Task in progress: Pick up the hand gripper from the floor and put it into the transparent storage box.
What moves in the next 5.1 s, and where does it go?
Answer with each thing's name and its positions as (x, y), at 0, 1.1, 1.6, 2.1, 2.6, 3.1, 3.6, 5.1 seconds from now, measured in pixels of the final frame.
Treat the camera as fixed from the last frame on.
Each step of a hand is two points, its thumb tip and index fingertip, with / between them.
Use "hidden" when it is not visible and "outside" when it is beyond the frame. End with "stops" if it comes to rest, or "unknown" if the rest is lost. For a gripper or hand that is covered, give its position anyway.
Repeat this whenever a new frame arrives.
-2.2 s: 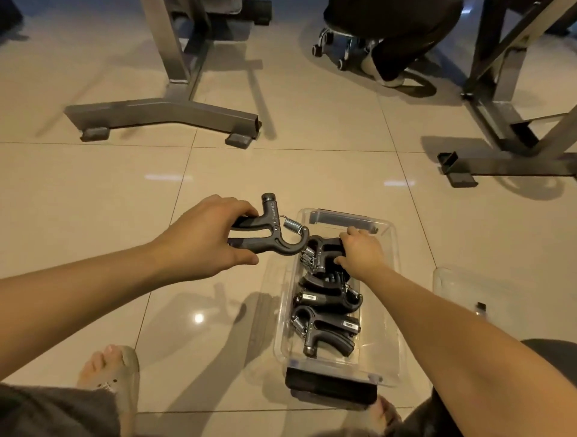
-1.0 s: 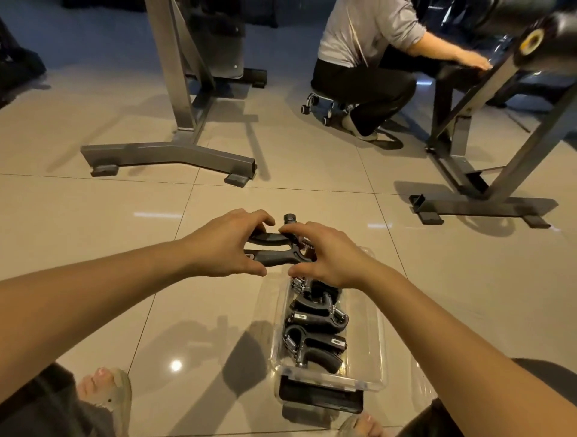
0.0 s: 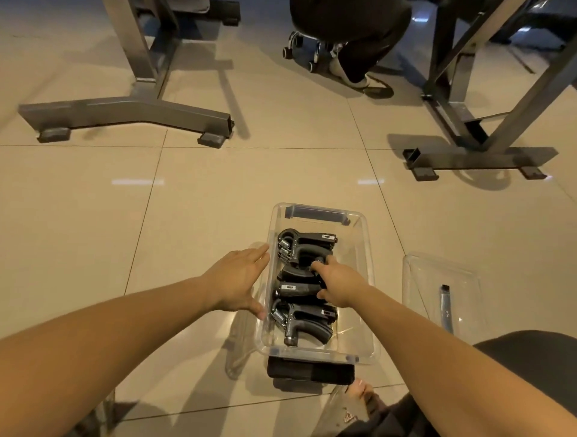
left hand: (270, 316)/(271, 247) (268, 316)/(270, 250) (225, 304)/(231, 265) outside unknown
right hand: (319, 294)/(313, 264) (313, 295)/(309, 265) (294, 252)/(298, 241) (5, 249)/(23, 228) outside unknown

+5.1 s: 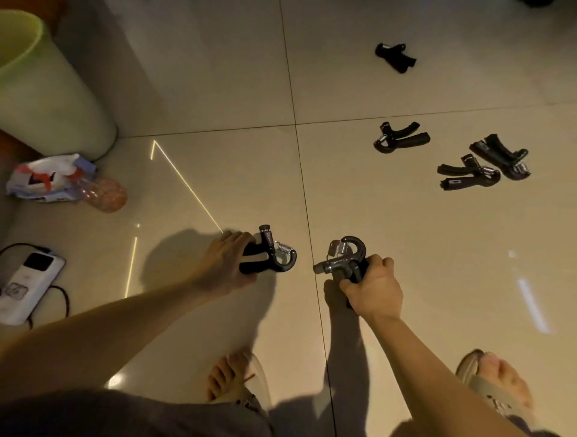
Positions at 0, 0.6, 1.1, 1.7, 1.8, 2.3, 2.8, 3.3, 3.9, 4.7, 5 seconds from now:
black hand gripper: (266, 255) outside hidden hidden hidden hidden hidden hidden hidden hidden hidden
black hand gripper: (345, 262) outside hidden hidden hidden hidden hidden hidden hidden hidden hidden
left hand: (255, 274)/(251, 251) outside/(315, 401) unknown
right hand: (341, 280)/(364, 271) outside unknown

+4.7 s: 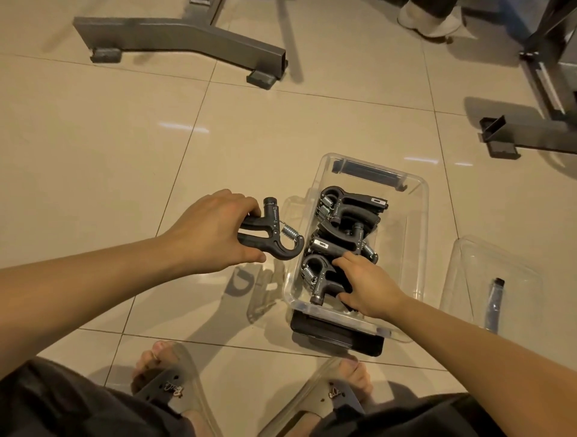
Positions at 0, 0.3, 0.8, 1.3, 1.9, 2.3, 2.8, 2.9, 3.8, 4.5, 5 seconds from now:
black hand gripper: (270, 232) (275, 236) (310, 239) (336, 220) (353, 241) (335, 242) (327, 277) (327, 276) (336, 309) hidden hidden
black hand gripper: (325, 278) (325, 278) (341, 288) (341, 288) (341, 288) (341, 288) hidden hidden hidden hidden hidden
left hand: (270, 255)/(260, 220) (271, 255)/(264, 223) (297, 262)/(298, 224) (314, 213)/(310, 214) (325, 235)/(322, 238) (322, 252)/(312, 247) (298, 301)/(305, 229) (298, 301)/(305, 229) (233, 283)/(230, 228) outside unknown
right hand: (335, 293)/(332, 257) (330, 279)/(330, 258) (315, 229)/(318, 229) (354, 206)/(355, 205) (354, 205)/(344, 200) (327, 262)/(335, 232) (335, 290)/(332, 257) (334, 289)/(332, 256) (264, 209)/(277, 188) outside unknown

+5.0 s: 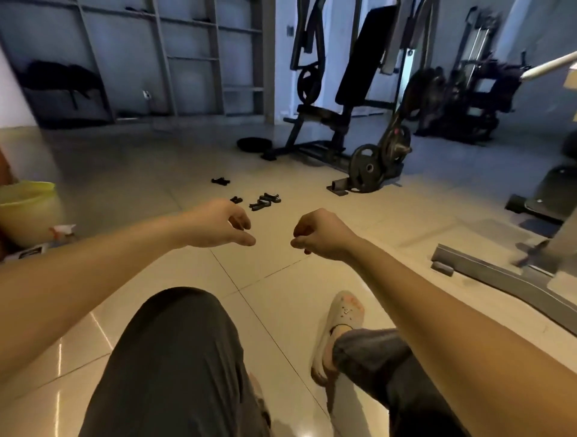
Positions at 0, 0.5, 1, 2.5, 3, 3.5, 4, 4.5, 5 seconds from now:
black hand gripper: (236, 200) (236, 200) (236, 200) (231, 204) (231, 185) (231, 161) (254, 167) (356, 227) outside
black hand gripper: (260, 205) (260, 205) (260, 205) (258, 209) (257, 192) (261, 162) (286, 163) (397, 219) outside
left hand: (257, 242)/(251, 229) (231, 184)/(226, 179) (214, 172)/(210, 171) (236, 208)/(228, 205) (235, 187)/(230, 184) (240, 165)/(233, 160) (261, 175)/(260, 165) (364, 241)/(370, 224) outside
right hand: (292, 239)/(294, 235) (252, 181)/(255, 181) (249, 178)/(252, 178) (256, 212)/(264, 210) (254, 194)/(261, 193) (262, 166)/(265, 163) (286, 169)/(290, 165) (399, 230)/(405, 223) outside

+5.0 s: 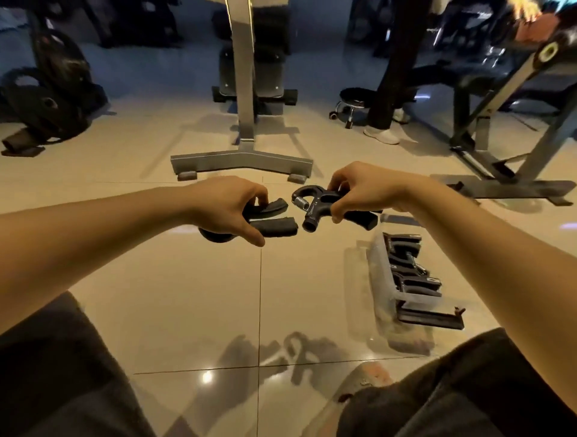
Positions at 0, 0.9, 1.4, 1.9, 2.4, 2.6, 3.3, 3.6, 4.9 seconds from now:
black hand gripper: (252, 222) (380, 236) (372, 234) (374, 230) (392, 231) (392, 232) (403, 207) (408, 209) (419, 228)
black hand gripper: (326, 205) (430, 257) (410, 281) (408, 283) (413, 284) stops
left hand: (268, 241)/(266, 209) (396, 251)/(388, 230) (382, 245)/(380, 231) (383, 240)/(384, 227) (399, 241)/(401, 228) (401, 243)/(407, 228) (386, 199)/(384, 200) (402, 198)/(396, 197) (413, 240)/(403, 224)
right hand: (329, 216)/(327, 198) (436, 271)/(429, 253) (419, 289)/(409, 268) (415, 293)/(405, 270) (413, 216)/(410, 226) (409, 224)/(406, 231) (428, 212)/(424, 212) (425, 196)/(424, 205) (426, 237)/(426, 219)

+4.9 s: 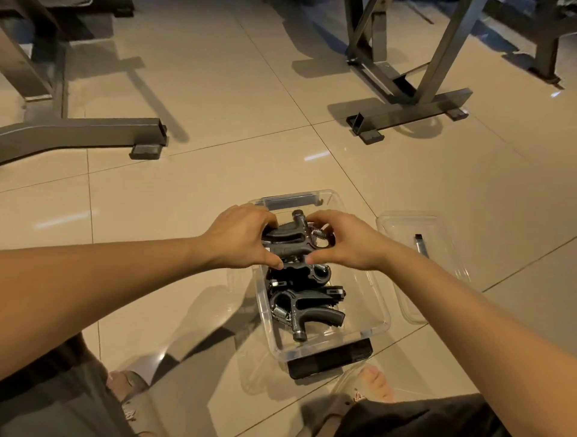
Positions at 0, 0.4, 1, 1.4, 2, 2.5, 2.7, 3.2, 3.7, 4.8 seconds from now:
black hand gripper: (296, 239) (300, 256) (294, 269) (294, 269) (273, 289) hidden hidden hidden hidden hidden
left hand: (287, 266)/(274, 234) (278, 278)/(265, 225) (266, 286)/(254, 227) (265, 285)/(253, 227) (203, 304)/(201, 254) outside unknown
right hand: (304, 257)/(306, 217) (321, 265)/(313, 228) (314, 281)/(310, 256) (313, 279)/(313, 253) (266, 281)/(271, 261) outside unknown

